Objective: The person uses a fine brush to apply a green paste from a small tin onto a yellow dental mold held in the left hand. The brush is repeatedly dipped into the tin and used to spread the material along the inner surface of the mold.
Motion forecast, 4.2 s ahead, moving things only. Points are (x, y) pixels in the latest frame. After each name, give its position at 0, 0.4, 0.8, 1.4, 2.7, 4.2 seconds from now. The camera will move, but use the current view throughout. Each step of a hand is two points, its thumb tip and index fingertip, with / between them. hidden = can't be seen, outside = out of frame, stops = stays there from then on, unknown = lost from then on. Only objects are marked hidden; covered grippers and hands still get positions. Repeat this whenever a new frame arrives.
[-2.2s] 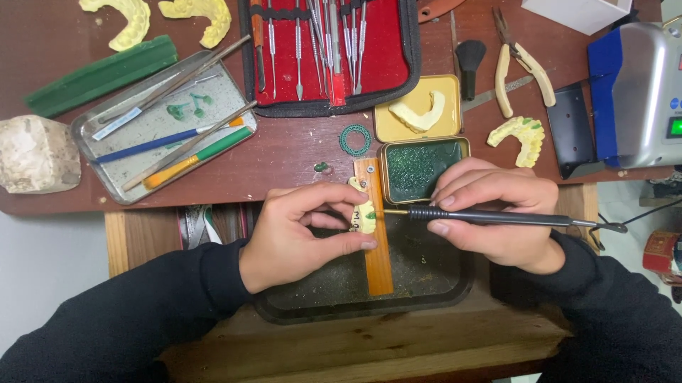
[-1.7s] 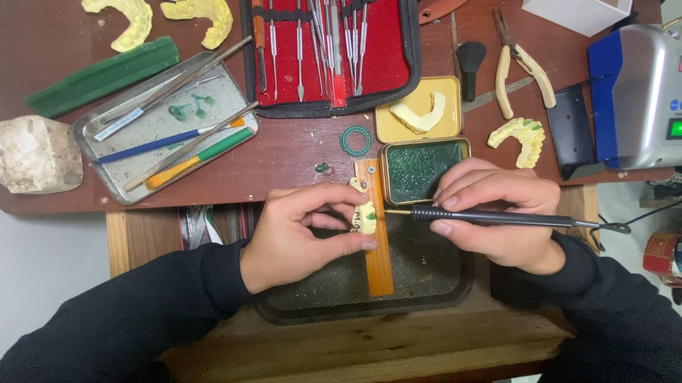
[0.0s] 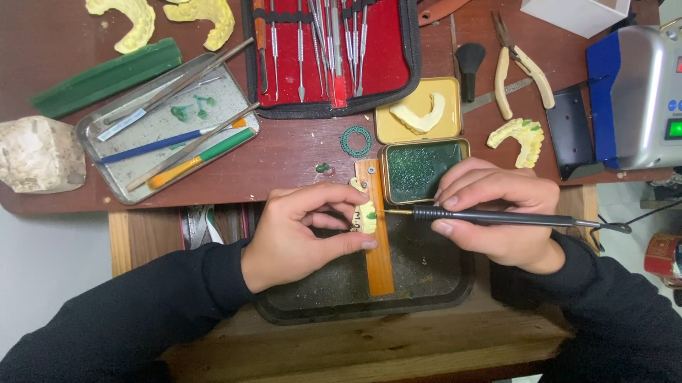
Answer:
yellow dental mold with black lettering: (367, 216) (367, 216) (362, 222) (367, 229) (376, 241) (361, 217)
black corded wax pen with brass tip: (490, 216) (492, 216) (518, 207) (529, 171) stops
left hand: (367, 242)/(368, 200) (367, 243)/(368, 200) (361, 249)/(363, 210) (351, 256)/(366, 216) (339, 259)/(371, 230) (365, 252)/(353, 219)
right hand: (439, 223)/(450, 204) (442, 223)/(453, 204) (475, 213)/(490, 196) (500, 171)/(508, 164) (497, 169)/(505, 160) (503, 171)/(512, 162)

